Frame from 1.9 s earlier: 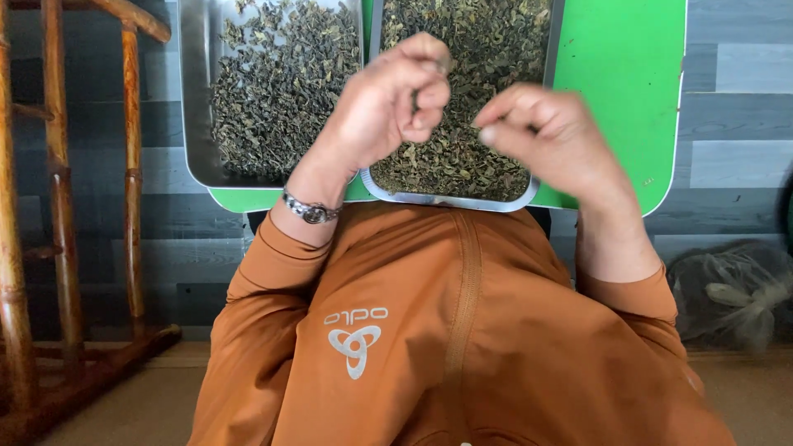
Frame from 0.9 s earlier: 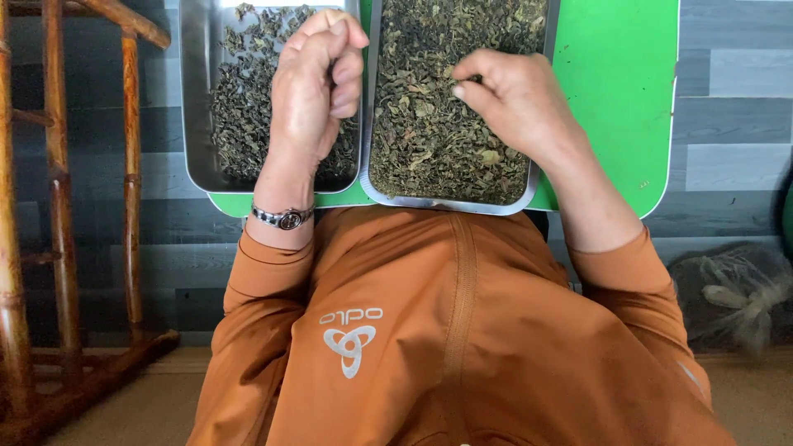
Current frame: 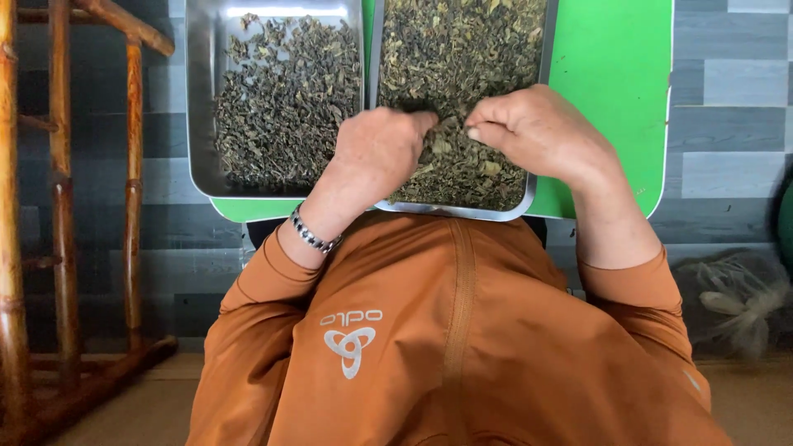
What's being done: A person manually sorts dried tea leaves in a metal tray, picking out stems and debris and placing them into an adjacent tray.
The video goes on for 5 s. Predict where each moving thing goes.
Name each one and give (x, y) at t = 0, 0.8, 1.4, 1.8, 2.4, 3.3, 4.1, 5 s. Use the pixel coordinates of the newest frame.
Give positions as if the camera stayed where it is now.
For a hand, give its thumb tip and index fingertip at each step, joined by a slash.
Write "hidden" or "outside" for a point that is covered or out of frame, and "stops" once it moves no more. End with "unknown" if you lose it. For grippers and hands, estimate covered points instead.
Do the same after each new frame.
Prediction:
small bunch of dark tea bits: hidden hidden hidden (529, 77) (526, 84) (521, 93) hidden hidden
pale dried tea leaf: hidden hidden hidden hidden hidden hidden (416, 78) (423, 93)
left hand: (412, 134)/(434, 131) (405, 122)/(415, 116) (419, 97)/(418, 105) (447, 108)/(452, 105) (422, 88)/(435, 102) (428, 81)/(433, 94) (403, 66)/(412, 79) (413, 81)/(434, 67)
right hand: (471, 132)/(466, 133) (469, 70)/(474, 80) (475, 69)/(482, 71) (535, 56)/(531, 60) (508, 56)/(523, 71) (499, 65)/(503, 57) (423, 117)/(436, 106) (493, 93)/(491, 94)

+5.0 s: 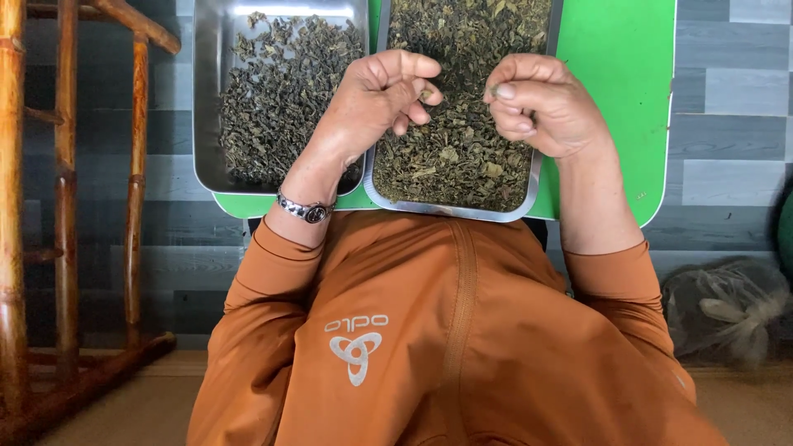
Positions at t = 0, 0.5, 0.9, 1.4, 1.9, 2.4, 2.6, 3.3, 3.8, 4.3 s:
left hand: (417, 82)/(437, 69) (426, 91)/(440, 69) (421, 92)/(436, 55) (444, 89)/(449, 94) (472, 112)/(459, 114) (464, 102)/(472, 109) (448, 87)/(454, 100) (416, 100)/(435, 98) (442, 95)/(453, 104) (356, 195)/(367, 204)
right hand: (495, 95)/(493, 96) (483, 94)/(486, 90) (485, 93)/(487, 90) (508, 70)/(492, 86) (501, 90)/(499, 95) (506, 90)/(502, 97) (497, 101)/(493, 100) (490, 89)/(488, 93) (498, 87)/(496, 94) (533, 102)/(514, 98)

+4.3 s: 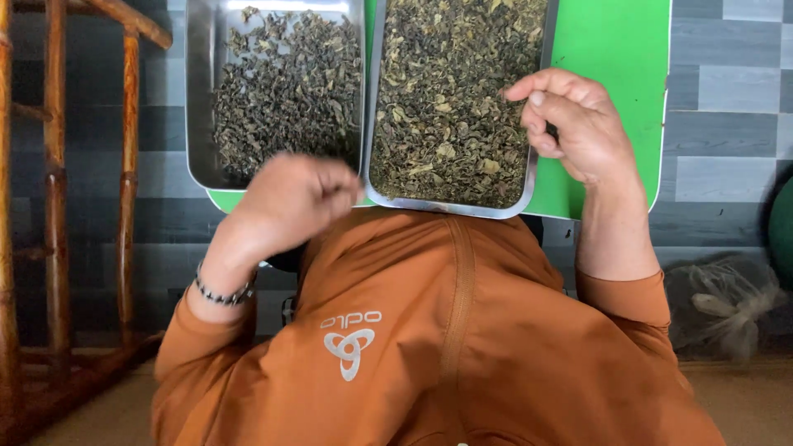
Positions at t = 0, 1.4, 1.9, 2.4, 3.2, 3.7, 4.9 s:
left hand: (352, 194)/(363, 202) (351, 207)/(362, 168) (290, 118)/(306, 103) (245, 94)/(243, 54) (186, 108)/(157, 79) (196, 121)/(181, 89) (203, 128)/(183, 94)
right hand: (530, 100)/(511, 96) (542, 74)/(528, 78) (399, 8)/(385, 32) outside/(374, 9) (381, 28)/(380, 52) (328, 85)/(333, 94) (350, 78)/(344, 93)

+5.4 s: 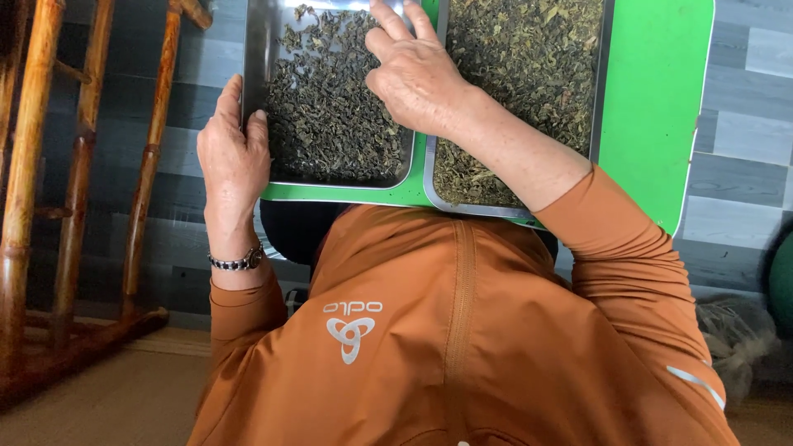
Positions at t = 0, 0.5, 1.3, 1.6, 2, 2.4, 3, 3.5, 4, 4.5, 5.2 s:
left hand: (258, 112)/(237, 76) (252, 104)/(218, 67) (367, 84)/(376, 99) (357, 87)/(366, 95) (370, 83)/(370, 93) (383, 67)/(387, 71) (466, 60)/(464, 75) (493, 72)/(502, 68) (475, 69)/(505, 70) (468, 75)/(487, 80) (504, 63)/(511, 86)
right hand: (396, 90)/(394, 101) (497, 52)/(502, 61) (528, 95)/(533, 88) (526, 96)/(531, 91) (530, 97)/(534, 91) (547, 83)/(547, 78) (514, 84)/(526, 74) (536, 90)/(541, 72) (543, 109)/(544, 106) (561, 94)/(567, 89) (580, 77)/(589, 75)

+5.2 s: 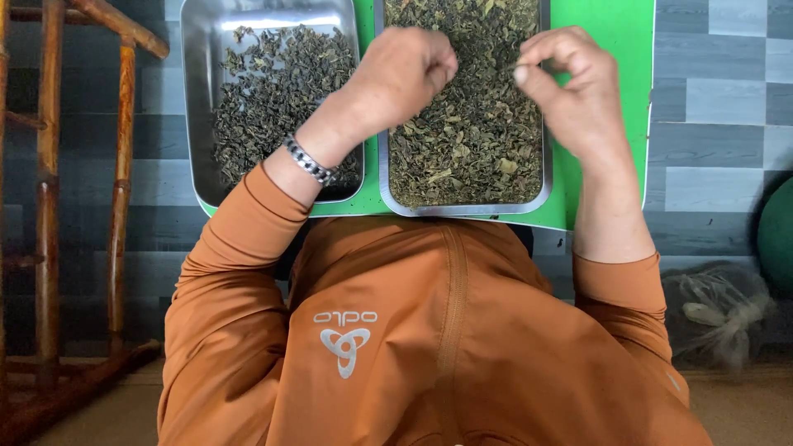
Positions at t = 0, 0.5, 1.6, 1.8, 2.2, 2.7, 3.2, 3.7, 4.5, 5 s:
pinch of dark tea stems: hidden (444, 61) hidden hidden hidden (473, 69) hidden hidden hidden hidden
pinch of dried tea bits: hidden hidden hidden (522, 52) (543, 40) hidden hidden hidden hidden (553, 62)
left hand: (439, 66)/(449, 88) (443, 48)/(455, 43) (446, 63)/(460, 60) (456, 72)/(469, 72) (482, 72)/(488, 70) (475, 12)/(510, 54) (479, 63)/(487, 68) (501, 81)/(497, 79) (456, 59)/(462, 68) (492, 78)/(502, 53)
right hand: (516, 70)/(522, 68) (544, 68)/(542, 47) (511, 44)/(516, 38) (515, 57)/(525, 50) (540, 48)/(547, 43) (516, 48)/(523, 32) (513, 117)/(509, 110) (523, 78)/(519, 84) (511, 51)/(524, 68) (550, 44)/(549, 57)

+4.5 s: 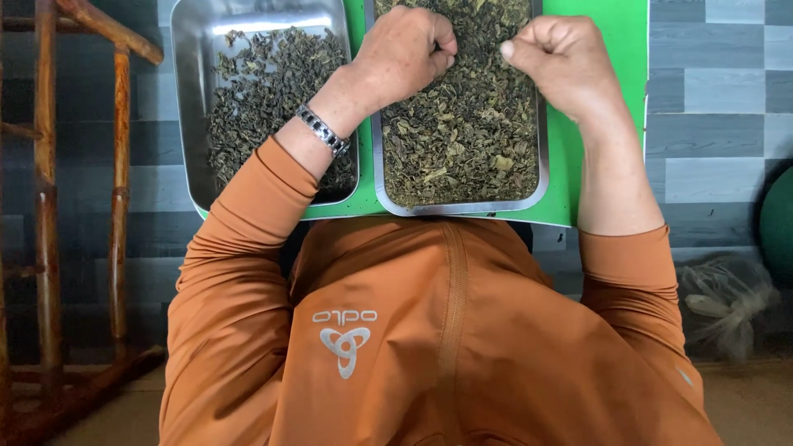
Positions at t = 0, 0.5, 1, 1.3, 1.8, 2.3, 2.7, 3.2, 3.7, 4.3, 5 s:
pinch of dried tea bits: hidden (544, 57) hidden hidden hidden (526, 61) hidden hidden hidden hidden (529, 74)
left hand: (447, 57)/(453, 65) (484, 74)/(493, 48) (469, 44)/(469, 49) (432, 30)/(447, 34) (451, 45)/(459, 45) (449, 51)/(447, 53) (476, 55)/(469, 64) (484, 21)/(472, 33) (458, 8)/(464, 17) (464, 48)/(468, 44) (452, 87)/(450, 96)
right hand: (501, 46)/(515, 63) (540, 38)/(539, 51) (532, 51)/(519, 41) (474, 60)/(476, 69) (486, 43)/(499, 53) (523, 47)/(527, 30) (506, 39)/(504, 45) (489, 68)/(481, 67) (486, 68)/(479, 64) (502, 57)/(505, 55) (513, 63)/(510, 59)

